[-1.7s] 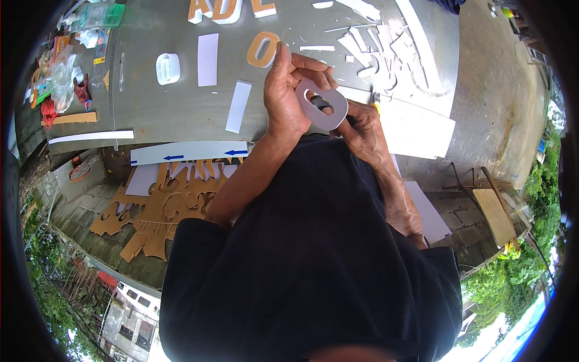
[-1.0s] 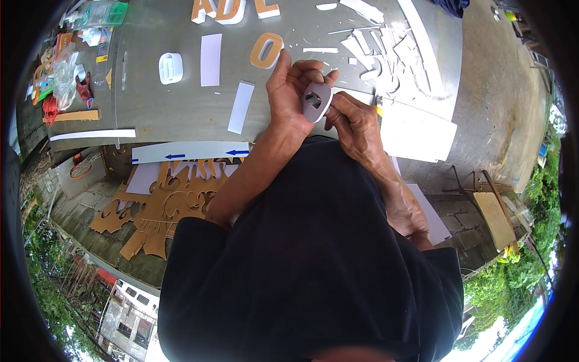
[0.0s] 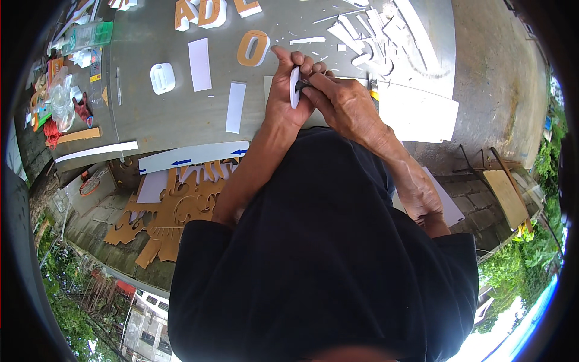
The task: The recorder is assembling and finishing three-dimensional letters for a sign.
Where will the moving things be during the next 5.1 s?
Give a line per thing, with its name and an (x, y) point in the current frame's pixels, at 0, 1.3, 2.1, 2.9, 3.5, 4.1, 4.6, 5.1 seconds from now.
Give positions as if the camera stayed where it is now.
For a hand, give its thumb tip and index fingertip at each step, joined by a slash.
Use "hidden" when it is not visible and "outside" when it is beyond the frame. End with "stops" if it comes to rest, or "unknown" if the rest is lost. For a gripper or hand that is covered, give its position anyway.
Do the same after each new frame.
white letter O cutout: (295, 87) (286, 99) (286, 98) (315, 61) (295, 63) (302, 69) (303, 66) (293, 67)
folded dark sandpaper: (302, 85) (297, 92) (301, 95) (350, 67) (336, 70) (315, 65) (310, 73) (320, 117)
left hand: (274, 50)/(300, 64) (273, 42)/(286, 75) (272, 51)/(285, 80) (280, 49)/(324, 48) (245, 44)/(313, 31) (246, 48)/(322, 39) (252, 49)/(322, 39) (264, 55)/(305, 37)
right hand: (310, 95)/(313, 89) (302, 106)/(303, 101) (300, 106)/(302, 102) (326, 51)/(330, 50) (329, 73)/(335, 71) (321, 75)/(326, 67) (311, 86)/(317, 82) (300, 86)/(303, 100)

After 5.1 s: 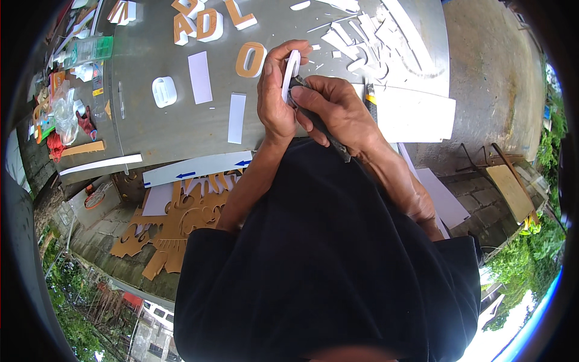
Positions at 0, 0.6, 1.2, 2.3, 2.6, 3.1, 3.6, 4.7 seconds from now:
white letter O cutout: (290, 75) (291, 69) (284, 75) (302, 82) (290, 80) (302, 77) (308, 66) (323, 71)
folded dark sandpaper: (318, 122) (328, 125) (306, 93) (333, 76) (344, 86) (331, 78) (326, 67) (350, 72)
left hand: (261, 64)/(300, 46) (281, 76)/(298, 49) (254, 62)/(287, 43) (267, 50)/(321, 55) (281, 58)/(305, 49) (305, 63)/(297, 51) (315, 50)/(305, 47) (339, 48)/(327, 52)
right hand: (298, 93)/(301, 106) (306, 85)/(306, 109) (300, 99)/(305, 104) (327, 79)/(332, 79) (350, 64)/(331, 74) (340, 56)/(323, 57) (329, 55)/(326, 36) (345, 60)/(342, 49)

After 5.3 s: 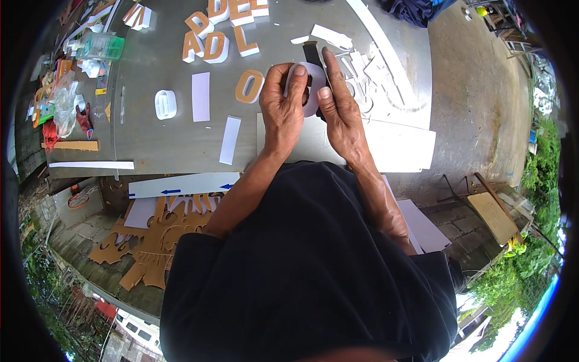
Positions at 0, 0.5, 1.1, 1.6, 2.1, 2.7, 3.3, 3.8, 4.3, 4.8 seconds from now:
white letter O cutout: (306, 89) (306, 84) (308, 92) (303, 92) (282, 79) (285, 76) (291, 92) (274, 77) (283, 70) (278, 67)
folded dark sandpaper: (316, 72) (323, 67) (314, 55) (318, 69) (329, 84) (302, 60) (321, 73) (322, 71) (308, 79) (311, 91)
left hand: (301, 70)/(304, 71) (308, 71)/(306, 69) (318, 81)/(313, 78) (316, 81)/(311, 78) (279, 62)/(283, 64) (295, 65)/(293, 61) (308, 84)/(297, 78) (278, 70)/(279, 64) (293, 62)/(290, 58) (295, 63)/(293, 60)
right hand: (321, 86)/(330, 55) (323, 95)/(332, 59) (325, 87)/(322, 55) (322, 98)/(323, 60) (329, 102)/(337, 65) (311, 91)/(318, 46) (312, 84)/(317, 64) (316, 79)/(324, 56) (309, 90)/(320, 58) (317, 92)/(317, 59)

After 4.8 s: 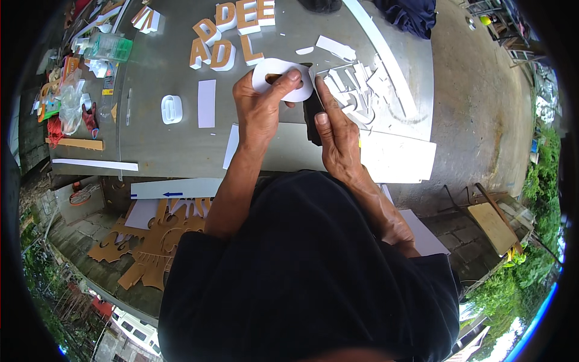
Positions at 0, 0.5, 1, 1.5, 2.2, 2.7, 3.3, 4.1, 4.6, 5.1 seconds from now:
white letter O cutout: (282, 80) (291, 96) (290, 96) (276, 86) (289, 78) (286, 84) (278, 78) (294, 95) (296, 97) (280, 92)
folded dark sandpaper: (313, 104) (312, 95) (304, 75) (318, 94) (315, 86) (308, 108) (306, 109) (304, 74) (305, 77) (346, 106)
left hand: (298, 76)/(296, 73) (306, 95)/(305, 86) (305, 99)/(304, 91) (285, 81)/(282, 76) (299, 70)/(295, 67) (284, 63)/(291, 71) (282, 58)/(289, 66) (303, 78)/(303, 84) (304, 81)/(303, 87) (278, 74)/(284, 79)
right hand: (319, 106)/(319, 73) (320, 109)/(316, 78) (314, 108)/(314, 73) (325, 110)/(331, 75) (322, 91)/(323, 63) (307, 107)/(309, 76) (311, 114)/(310, 82) (313, 102)/(314, 73) (316, 100)/(315, 72) (355, 106)/(351, 85)

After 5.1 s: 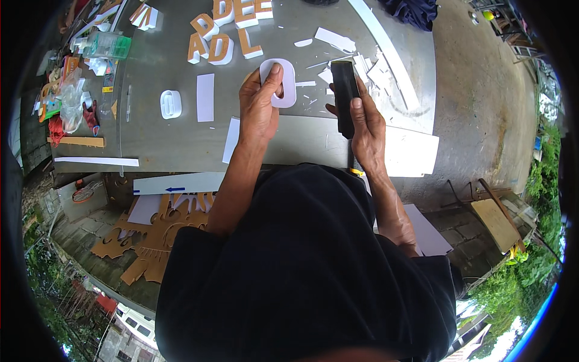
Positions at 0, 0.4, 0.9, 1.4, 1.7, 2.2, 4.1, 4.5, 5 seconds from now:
white letter O cutout: (278, 83) (288, 81) (297, 81) (297, 89) (298, 89) (294, 85) (290, 93) (294, 94) (272, 90)
folded dark sandpaper: (345, 97) (299, 72) (304, 55) (309, 68) (306, 60) (311, 84) (305, 75) (304, 64) (326, 92)
left hand: (275, 65)/(282, 70) (289, 68)/(297, 71) (300, 69)/(302, 72) (300, 72)/(301, 76) (304, 73)/(300, 78) (306, 70)/(298, 77) (305, 86)/(303, 86) (309, 91)/(309, 90) (281, 84)/(280, 81)
right hand: (354, 97)/(350, 76) (306, 87)/(311, 56) (314, 82)/(318, 51) (314, 91)/(319, 59) (315, 87)/(319, 54) (315, 99)/(317, 66) (311, 93)/(311, 63) (312, 90)/(313, 60) (334, 99)/(333, 74)

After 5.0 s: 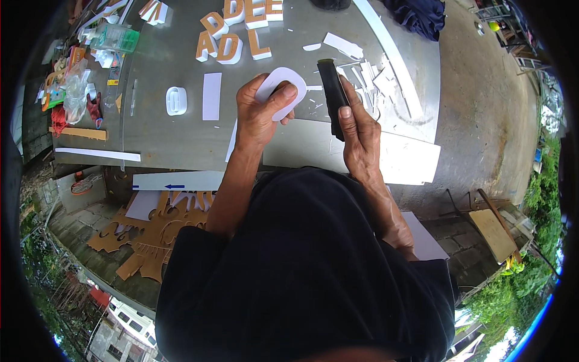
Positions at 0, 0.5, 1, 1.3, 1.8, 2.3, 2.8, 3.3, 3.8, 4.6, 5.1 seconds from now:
white letter O cutout: (280, 93) (289, 99) (300, 106) (293, 105) (273, 107) (290, 114) (277, 93) (270, 79) (283, 76) (298, 81) (302, 84)
folded dark sandpaper: (334, 98) (309, 100) (300, 75) (297, 75) (329, 104) (299, 91) (331, 98) (306, 100) (331, 79) (319, 75) (315, 88)
left hand: (290, 88)/(288, 84) (303, 92)/(302, 93) (317, 107)/(312, 105) (312, 104)/(308, 101) (280, 114)/(279, 91) (305, 103)/(306, 99) (287, 80)/(287, 88) (261, 63)/(275, 74) (262, 69)/(280, 67) (300, 78)/(295, 72) (306, 75)/(304, 74)
right hand: (341, 106)/(341, 81) (317, 110)/(317, 79) (318, 98)/(312, 69) (316, 108)/(313, 75) (343, 115)/(335, 91) (312, 122)/(310, 85) (337, 115)/(339, 86) (312, 118)/(318, 89) (339, 80)/(338, 64) (326, 78)/(325, 61) (320, 93)/(322, 72)

